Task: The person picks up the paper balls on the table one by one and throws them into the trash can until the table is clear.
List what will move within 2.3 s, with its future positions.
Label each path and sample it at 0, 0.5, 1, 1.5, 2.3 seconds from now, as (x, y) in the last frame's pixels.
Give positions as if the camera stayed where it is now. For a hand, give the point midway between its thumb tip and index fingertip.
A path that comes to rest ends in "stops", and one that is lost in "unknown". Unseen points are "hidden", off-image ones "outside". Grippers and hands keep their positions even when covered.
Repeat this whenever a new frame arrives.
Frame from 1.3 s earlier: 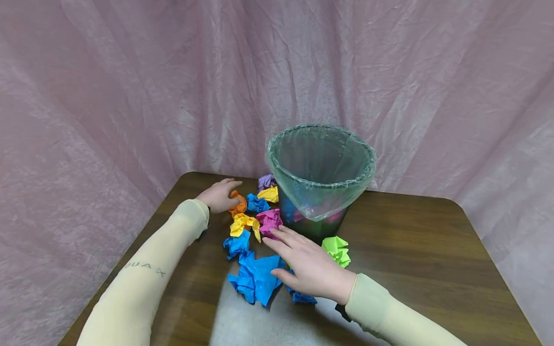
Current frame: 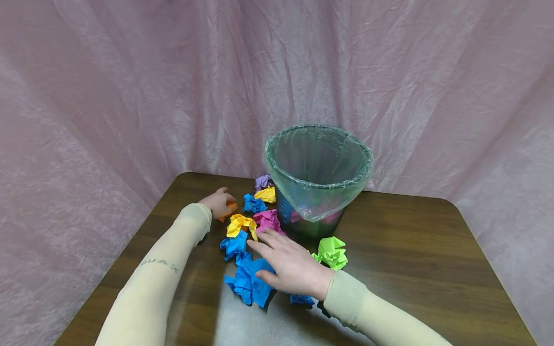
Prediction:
orange paper ball: (229, 209) (226, 209) (223, 210) (217, 214) (208, 182)
left hand: (233, 206) (228, 212) (224, 212) (216, 210) (210, 177)

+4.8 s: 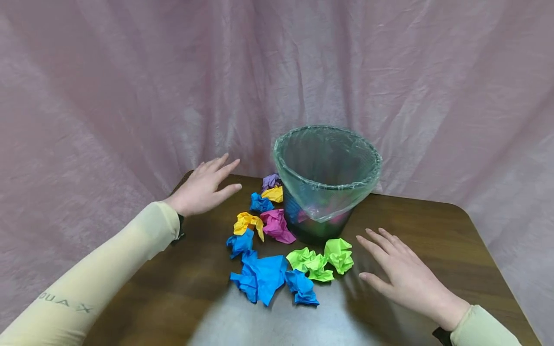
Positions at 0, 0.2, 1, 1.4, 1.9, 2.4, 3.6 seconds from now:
green paper ball: (338, 255) (338, 255) (337, 255) (347, 258) (361, 267) (365, 272) (416, 189)
left hand: (238, 175) (245, 205) (317, 317) (331, 321) (342, 328) unknown
right hand: (355, 254) (348, 257) (328, 258) (338, 260) (357, 272) (364, 278) (407, 193)

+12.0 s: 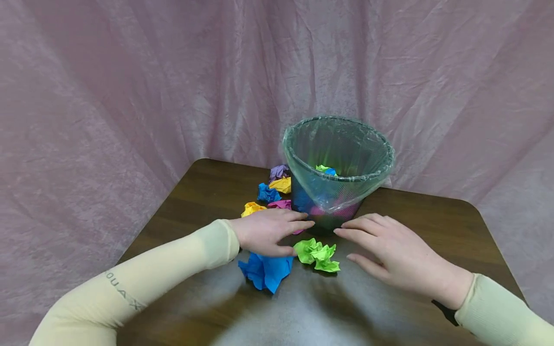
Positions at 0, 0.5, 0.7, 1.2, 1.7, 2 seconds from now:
green paper ball: (316, 256) (316, 256) (329, 258) (332, 261) (332, 266) (340, 259)
left hand: (302, 238) (327, 262) (328, 263) (327, 267) (323, 269) (334, 267)
right hand: (338, 243) (362, 268) (365, 273) (367, 279) (370, 281) (373, 278)

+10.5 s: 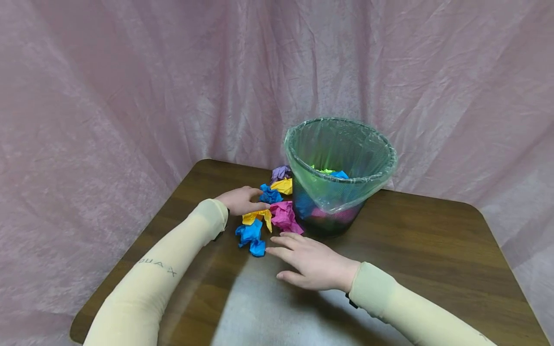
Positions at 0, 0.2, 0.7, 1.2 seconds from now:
yellow paper ball: (257, 217) (259, 215) (252, 215) (239, 203)
left hand: (264, 199) (266, 207) (256, 210) (243, 196)

